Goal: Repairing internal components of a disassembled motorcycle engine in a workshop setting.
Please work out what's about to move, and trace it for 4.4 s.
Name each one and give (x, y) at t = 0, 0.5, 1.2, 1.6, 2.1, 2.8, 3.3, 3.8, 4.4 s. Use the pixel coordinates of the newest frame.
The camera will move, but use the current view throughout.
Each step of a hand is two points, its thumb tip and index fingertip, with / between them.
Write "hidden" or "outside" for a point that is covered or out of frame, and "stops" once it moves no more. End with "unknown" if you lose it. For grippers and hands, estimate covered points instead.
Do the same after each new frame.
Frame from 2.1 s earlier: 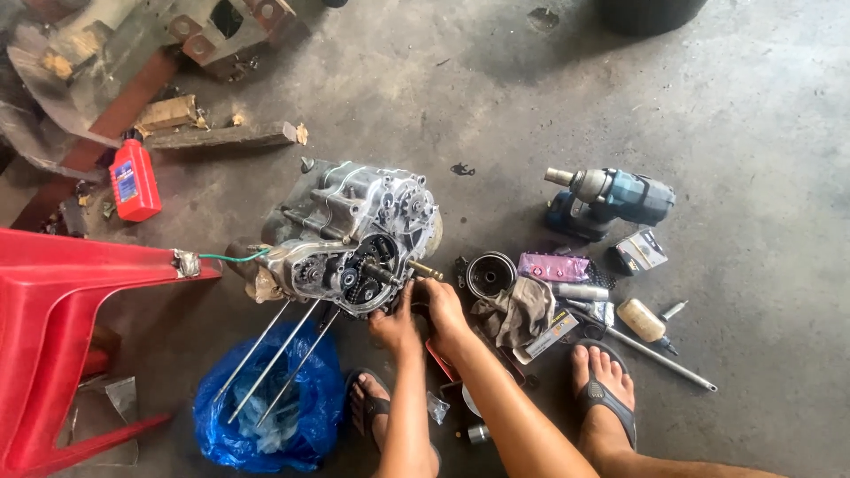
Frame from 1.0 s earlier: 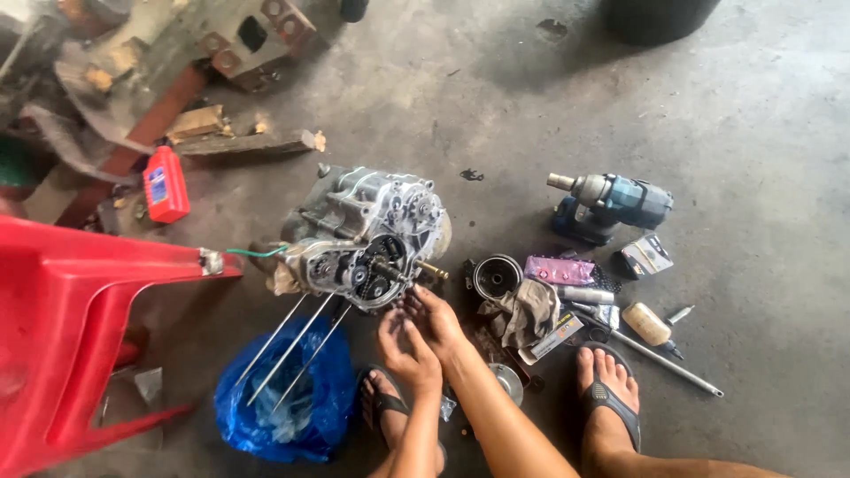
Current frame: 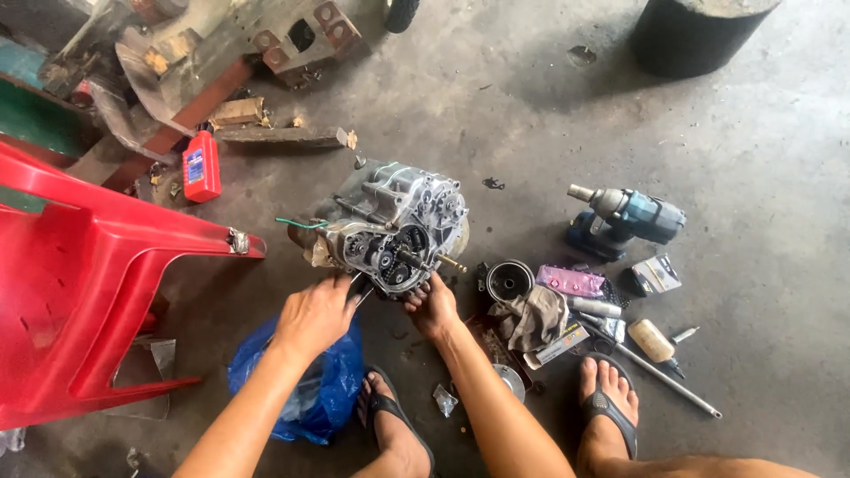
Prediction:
dirty beige rag: (535, 317) (535, 317) (535, 317) (535, 317) (535, 317) (492, 327) (378, 400) stops
narrow spark plug box: (558, 345) (558, 345) (558, 345) (558, 345) (558, 345) (558, 345) (558, 345) (547, 340) (454, 315)
left hand: (356, 299)/(344, 280) (344, 283)/(345, 281) (347, 287)/(346, 282) (350, 287)/(346, 282) (355, 289)/(351, 277) (358, 290)/(349, 281) (357, 289)/(345, 282) (358, 285)/(348, 282) (359, 282)/(349, 284)
right hand: (430, 267)/(428, 287) (427, 267)/(420, 277) (428, 275)/(423, 280) (428, 269)/(421, 278) (430, 270)/(418, 279) (451, 323)/(453, 326) (511, 332)/(515, 323) (546, 331)/(576, 334) (477, 407)/(477, 400)

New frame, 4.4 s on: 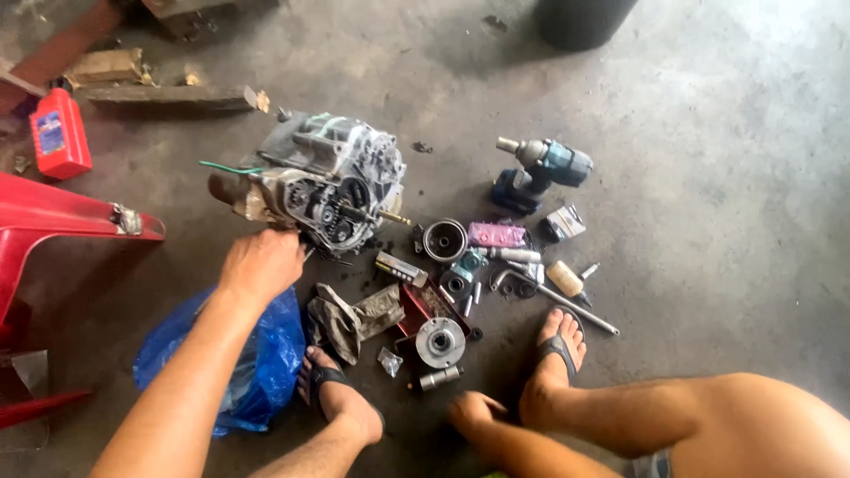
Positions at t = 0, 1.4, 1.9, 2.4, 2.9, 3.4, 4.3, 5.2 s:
long L-shaped steel socket wrench: (563, 303) (563, 303) (563, 303) (563, 303) (563, 303) (566, 306) (442, 245) (412, 271)
large steel socket: (507, 145) (507, 145) (507, 144) (440, 194) (422, 250) (405, 303) (374, 209) (387, 250)
left hand: (300, 247)/(288, 251) (303, 257)/(287, 259) (325, 264)/(299, 263) (413, 245)/(396, 212) (407, 298)/(396, 285) (410, 314)/(411, 298) (376, 206)/(388, 227) (390, 240)/(387, 259)
right hand: (422, 365)/(422, 359) (468, 305)/(469, 300) (505, 156)/(519, 139) (451, 206)/(444, 191) (500, 280)/(502, 273) (504, 286)/(514, 271) (432, 237)/(437, 235) (396, 262)/(400, 257)

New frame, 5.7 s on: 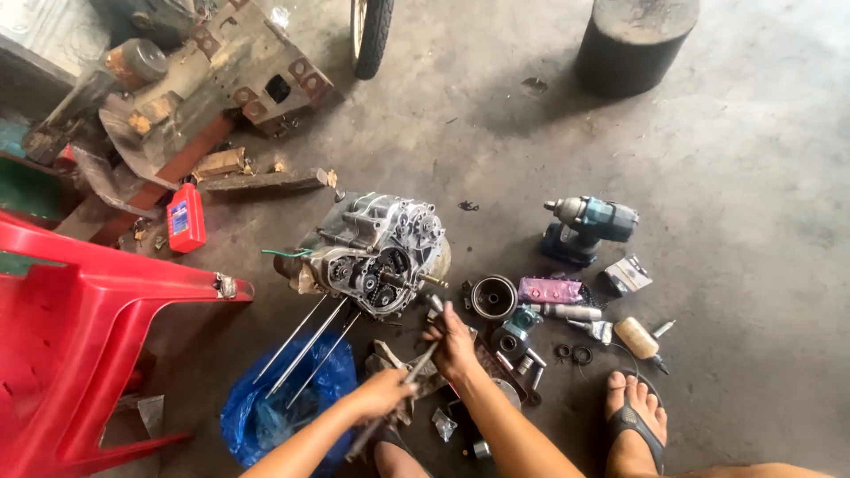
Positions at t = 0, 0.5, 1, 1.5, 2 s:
long L-shaped steel socket wrench: (409, 378) (386, 347) (386, 359) (375, 393) (383, 395)
large steel socket: (434, 303) (418, 310) (418, 312) (409, 317) (417, 315)
left hand: (415, 387)/(407, 393) (368, 369)/(357, 365) (369, 387)/(360, 389) (344, 359)/(309, 326) (339, 359)/(307, 335)
right hand: (450, 302)/(445, 317) (427, 309)/(417, 311) (427, 312)/(416, 318) (375, 376)/(369, 394) (384, 373)/(377, 390)

